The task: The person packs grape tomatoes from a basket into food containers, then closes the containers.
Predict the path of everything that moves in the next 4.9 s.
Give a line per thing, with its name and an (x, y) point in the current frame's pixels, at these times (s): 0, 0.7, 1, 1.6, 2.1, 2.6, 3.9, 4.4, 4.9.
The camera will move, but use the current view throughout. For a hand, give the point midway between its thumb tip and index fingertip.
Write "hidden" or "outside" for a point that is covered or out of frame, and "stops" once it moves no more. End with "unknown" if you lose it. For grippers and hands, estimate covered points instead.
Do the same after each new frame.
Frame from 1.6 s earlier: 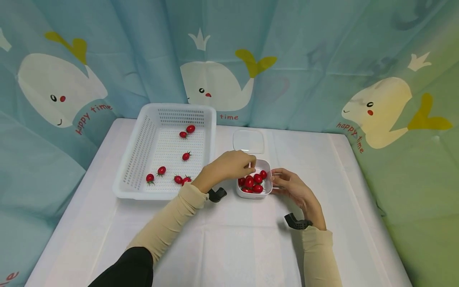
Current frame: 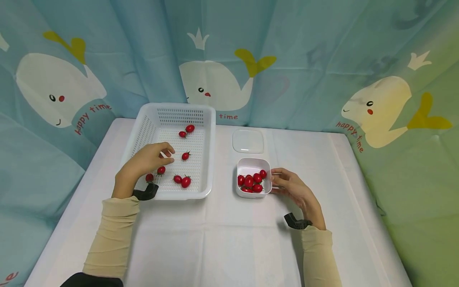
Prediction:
red grape tomato: (161, 171) (161, 171) (161, 171) (168, 166) (187, 156) (208, 155) (246, 167) (246, 172) (247, 173)
left hand: (173, 158) (162, 170) (162, 172) (169, 166) (190, 156) (209, 156) (249, 169) (250, 173) (249, 176)

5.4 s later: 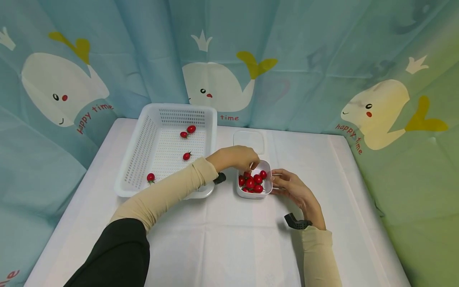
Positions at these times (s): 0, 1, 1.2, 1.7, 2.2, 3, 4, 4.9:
red grape tomato: (187, 182) (187, 182) (187, 182) (187, 182) (187, 182) (187, 182) (188, 182) (202, 160)
left hand: (250, 172) (246, 163) (241, 162) (221, 161) (201, 161) (191, 172) (187, 184) (202, 164)

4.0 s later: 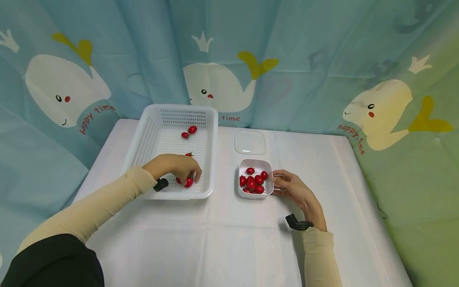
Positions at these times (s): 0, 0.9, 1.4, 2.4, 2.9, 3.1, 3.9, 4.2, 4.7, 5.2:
red grape tomato: (189, 183) (203, 161) (213, 153) (247, 159) (254, 169) (257, 172) (259, 178) stops
left hand: (188, 184) (202, 164) (214, 156) (247, 161) (255, 171) (257, 173) (259, 179) (259, 180) (260, 181) (262, 171)

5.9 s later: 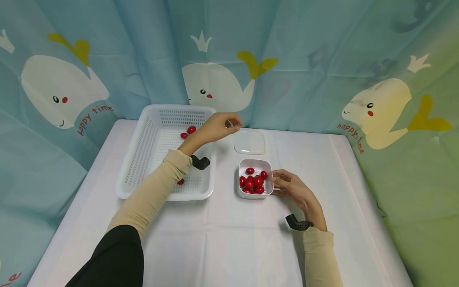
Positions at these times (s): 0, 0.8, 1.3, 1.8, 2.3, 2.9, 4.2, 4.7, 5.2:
red grape tomato: (191, 129) (191, 129) (191, 129) (192, 129) (193, 128) (193, 130) (203, 122) (214, 127) (227, 142)
left hand: (241, 127) (212, 118) (198, 117) (193, 122) (192, 124) (193, 126) (203, 122) (215, 128) (229, 143)

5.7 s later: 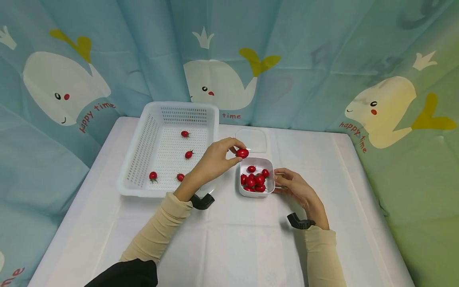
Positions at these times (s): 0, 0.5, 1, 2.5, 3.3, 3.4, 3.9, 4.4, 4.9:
red grape tomato: (242, 153) (256, 163) (258, 172) stops
left hand: (243, 154) (257, 165) (260, 174) (257, 178) (256, 189) (254, 189) (232, 185) (206, 183) (192, 180)

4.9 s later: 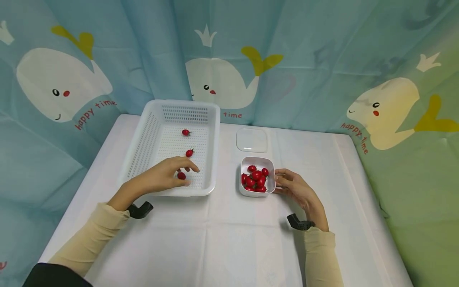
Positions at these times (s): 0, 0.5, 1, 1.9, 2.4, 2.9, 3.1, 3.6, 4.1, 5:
red grape tomato: (181, 175) (181, 175) (181, 175) (181, 176) (182, 174) (189, 166) (194, 160) (205, 153) (221, 155) (247, 164)
left hand: (192, 179) (183, 182) (180, 177) (180, 179) (182, 177) (187, 169) (193, 164) (204, 158) (221, 158) (246, 166)

